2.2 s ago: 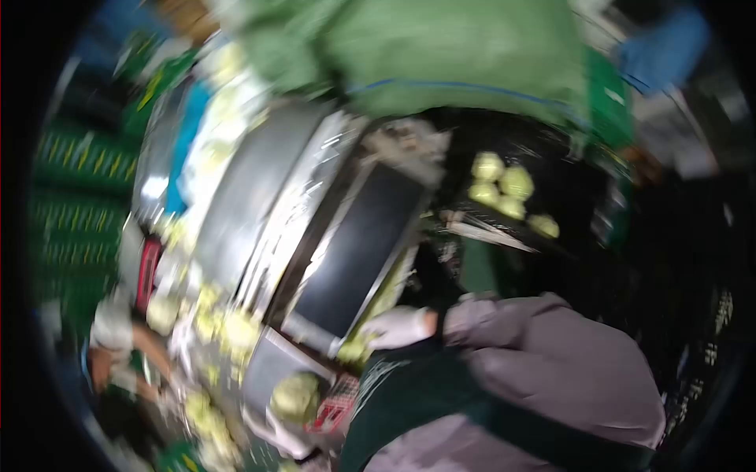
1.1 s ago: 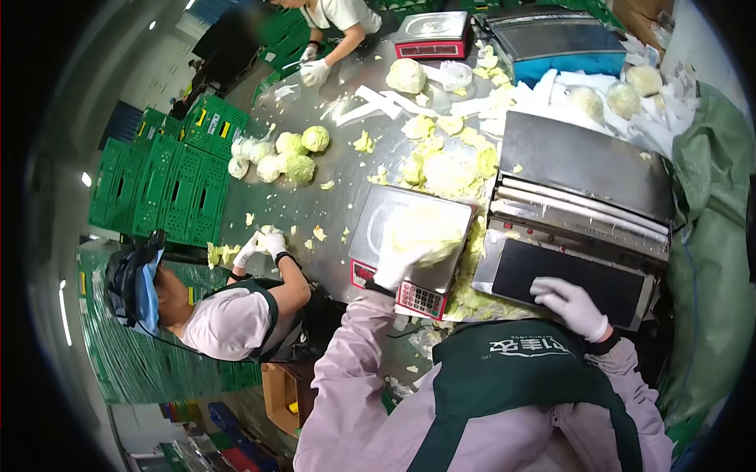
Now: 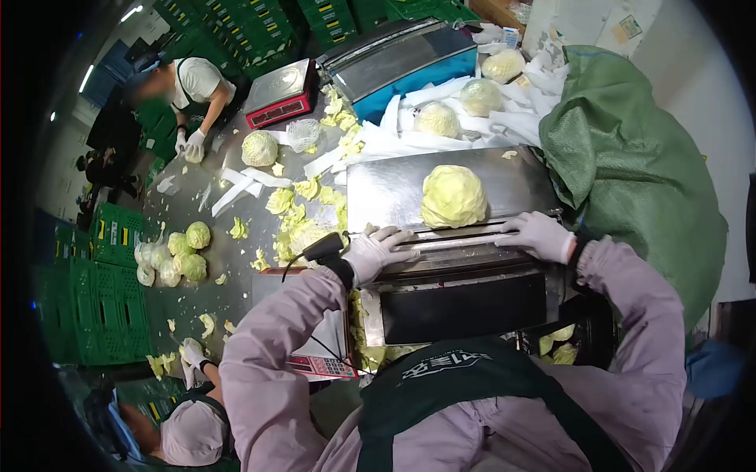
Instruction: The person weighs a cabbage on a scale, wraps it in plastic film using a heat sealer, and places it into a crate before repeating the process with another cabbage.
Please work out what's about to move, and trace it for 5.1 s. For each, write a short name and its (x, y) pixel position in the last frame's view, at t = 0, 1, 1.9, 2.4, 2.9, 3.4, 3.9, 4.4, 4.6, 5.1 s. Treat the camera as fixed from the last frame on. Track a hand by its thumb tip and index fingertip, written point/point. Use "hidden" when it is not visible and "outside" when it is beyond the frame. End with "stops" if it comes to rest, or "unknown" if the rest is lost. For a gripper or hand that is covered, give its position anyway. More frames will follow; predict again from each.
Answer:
pale green cabbage: (454, 197) (455, 195) (442, 327) (434, 341) (453, 352) (446, 413) (376, 409) (355, 408) (367, 414) (470, 414)
clear plastic film: hidden (437, 199) (469, 318) (470, 341) (455, 352) (444, 414) (374, 411) (351, 410) (364, 415) (470, 414)
left hand: (390, 257)/(412, 244) (426, 218)/(427, 196) (406, 344)/(418, 337) (381, 370)/(398, 367) (428, 355)/(427, 357) (445, 399)/(456, 383) (361, 421)/(370, 396) (339, 407)/(346, 393) (365, 401)/(369, 379) (473, 397)/(482, 375)
right hand: (520, 243)/(502, 239) (474, 205)/(455, 173) (502, 330)/(489, 322) (521, 327)/(512, 332) (468, 349)/(460, 349) (440, 366)/(427, 356) (361, 361)/(348, 361) (354, 382)/(342, 369) (356, 417)/(362, 379) (489, 425)/(488, 384)

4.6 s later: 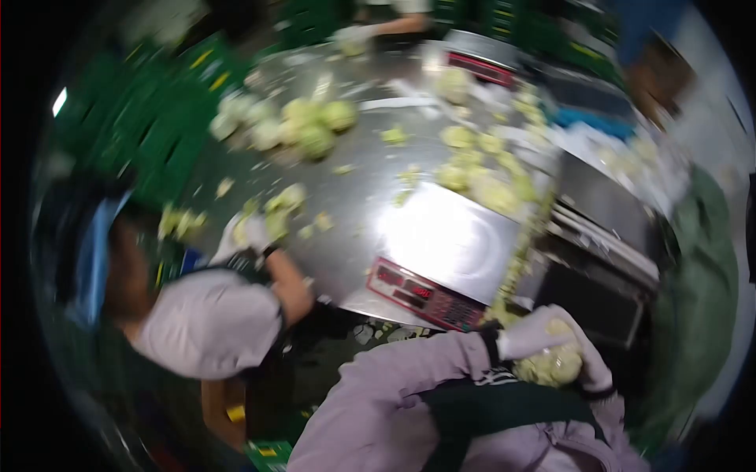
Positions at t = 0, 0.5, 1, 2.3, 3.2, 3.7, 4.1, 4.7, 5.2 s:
pale green cabbage: (549, 356) (610, 377) (594, 430) hidden hidden hidden hidden hidden hidden
round green cabbage: (314, 140) (314, 140) (314, 140) (314, 140) (315, 138) (329, 135) (414, 165) (441, 252) (437, 251)
clear plastic film: (549, 356) (610, 377) (594, 430) hidden hidden hidden hidden hidden hidden
left hand: (563, 338)/(566, 319) (623, 357)/(621, 347) (615, 373)/(612, 369) (598, 354)/(595, 347) (320, 130)/(289, 149) (344, 131)/(310, 128) (429, 179)/(385, 144) (453, 271)/(421, 228) (450, 275)/(413, 228)
right hand: (582, 342)/(559, 318) (619, 390)/(616, 360) (599, 433)/(591, 439) (600, 405)/(599, 406) (569, 264)/(572, 255) (536, 232)/(539, 224) (478, 211)/(474, 196) (445, 249)/(445, 226) (447, 257)/(442, 250)

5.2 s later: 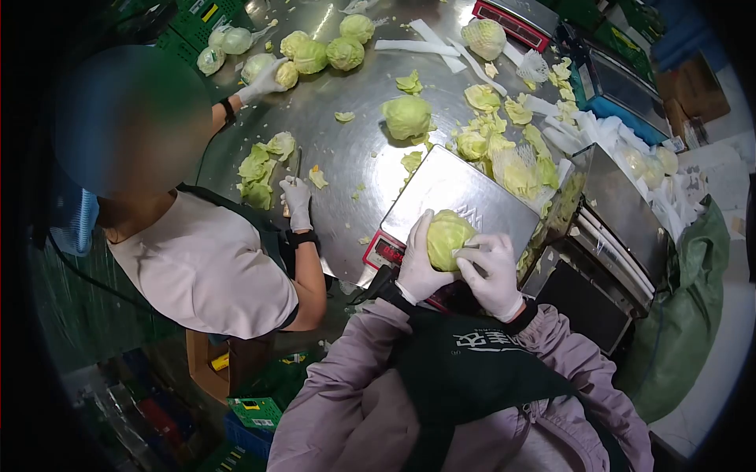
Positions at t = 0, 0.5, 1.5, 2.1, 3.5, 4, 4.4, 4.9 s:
round green cabbage: (450, 241) (449, 240) (462, 243) (447, 242) (432, 244) (440, 256) (450, 261) (453, 256)
left hand: (461, 271)/(427, 213) (459, 273)/(420, 213) (420, 223)/(424, 222) (411, 213)/(419, 214) (413, 227)/(402, 204) (453, 285)/(413, 220) (452, 285)/(420, 225) (457, 276)/(421, 216)
right hand: (465, 260)/(462, 251) (462, 265)/(458, 257) (461, 272)/(453, 257) (475, 242)/(470, 221) (448, 258)/(453, 222) (464, 251)/(459, 228) (474, 248)/(473, 244) (484, 286)/(479, 272)

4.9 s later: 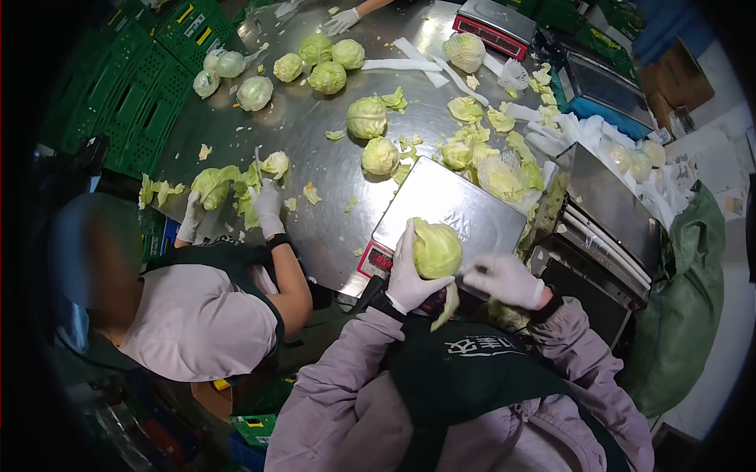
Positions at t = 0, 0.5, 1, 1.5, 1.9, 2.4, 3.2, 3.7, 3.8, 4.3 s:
long green cabbage leaf: hidden hidden hidden hidden hidden hidden (415, 294) (361, 233) (351, 222) (351, 222)
left hand: (446, 278)/(408, 221) (438, 276)/(401, 215) (434, 278)/(399, 215) (434, 278)/(401, 215) (433, 277)/(402, 218) (420, 277)/(422, 266) (392, 302)/(389, 296) (377, 237)/(345, 207) (399, 235)/(377, 212) unknown
right hand: (472, 283)/(466, 270) (452, 258)/(447, 237) (454, 249)/(448, 230) (455, 243)/(452, 238) (435, 308)/(430, 303) (430, 252)/(431, 231) (431, 252)/(427, 220) (430, 239)/(439, 211) (435, 240)/(438, 213) (463, 256)/(462, 245)

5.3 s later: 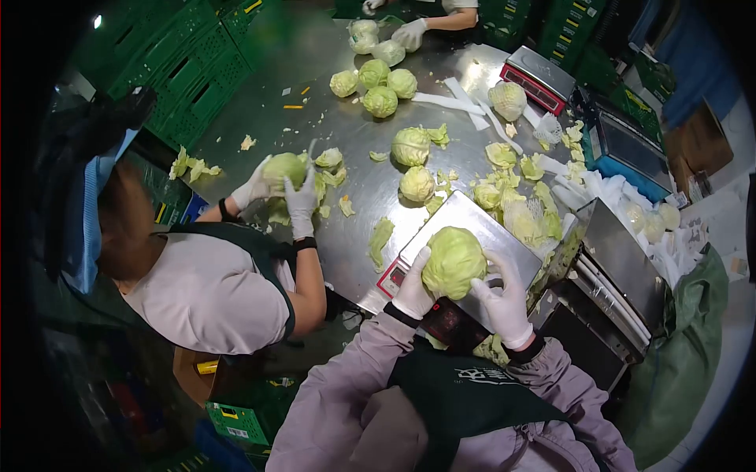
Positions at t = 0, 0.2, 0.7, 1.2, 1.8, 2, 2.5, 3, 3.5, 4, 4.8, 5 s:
round green cabbage: (454, 262) (450, 266) (439, 252) (474, 260) (471, 294) (476, 300) (475, 299) (469, 301) (448, 277) (443, 266) (439, 326) (443, 331)
torn cabbage leaf: hidden hidden hidden hidden hidden hidden (512, 302) (519, 305) (540, 198) hidden hidden hidden
left hand: (422, 247)/(447, 242) (420, 251)/(444, 246) (414, 244)/(429, 234) (461, 270)/(436, 222) (473, 308)/(455, 252) (480, 316)/(462, 257) (479, 315)/(469, 266) (457, 300)/(460, 265) (411, 261)/(462, 253) (399, 248)/(452, 243) (397, 302)/(468, 275) (405, 305)/(475, 283)
right hand: (475, 285)/(485, 252) (474, 297)/(474, 282) (519, 269)/(533, 241) (489, 290)/(486, 261) (491, 317)/(494, 271) (490, 320)/(495, 273) (491, 317)/(495, 273) (502, 306)/(498, 271) (556, 206)/(565, 189) (470, 294)/(468, 276) (476, 358)/(478, 325) (478, 368)/(480, 340)

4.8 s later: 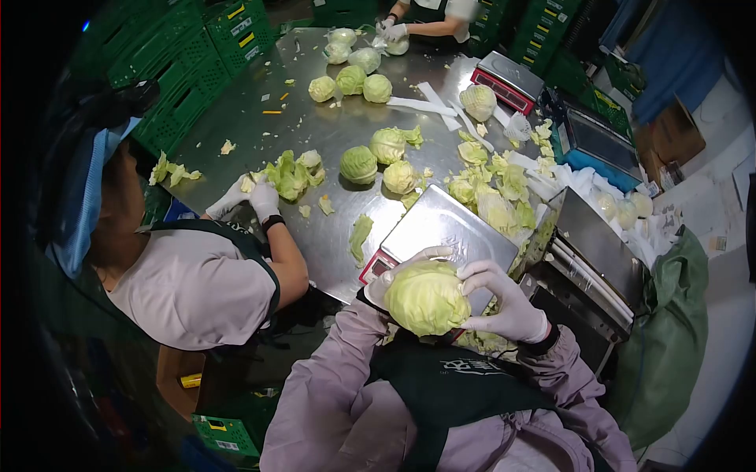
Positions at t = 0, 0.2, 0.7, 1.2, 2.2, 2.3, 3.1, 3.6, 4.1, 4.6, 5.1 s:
round green cabbage: (426, 299) (430, 303) (431, 293) (426, 290) (407, 277) (410, 274) (402, 250) (460, 260) (478, 272) (478, 272) (493, 268)
left hand: (386, 273)/(450, 252) (394, 274)/(457, 258) (403, 276)/(449, 252) (398, 264)/(443, 250) (403, 272)/(428, 256) (421, 289)/(427, 255) (371, 243)/(406, 236) (453, 257)/(436, 246) (402, 293)/(405, 288) (438, 310)/(439, 302) (522, 295)/(522, 255)
right hand: (466, 325)/(464, 291) (468, 336)/(468, 306) (467, 318)/(470, 295) (463, 311)/(469, 294) (459, 264)/(455, 223) (436, 277)/(430, 235) (444, 264)/(448, 239) (470, 267)/(479, 246) (495, 279)/(503, 261) (592, 216)/(589, 211) (560, 190)/(564, 186)

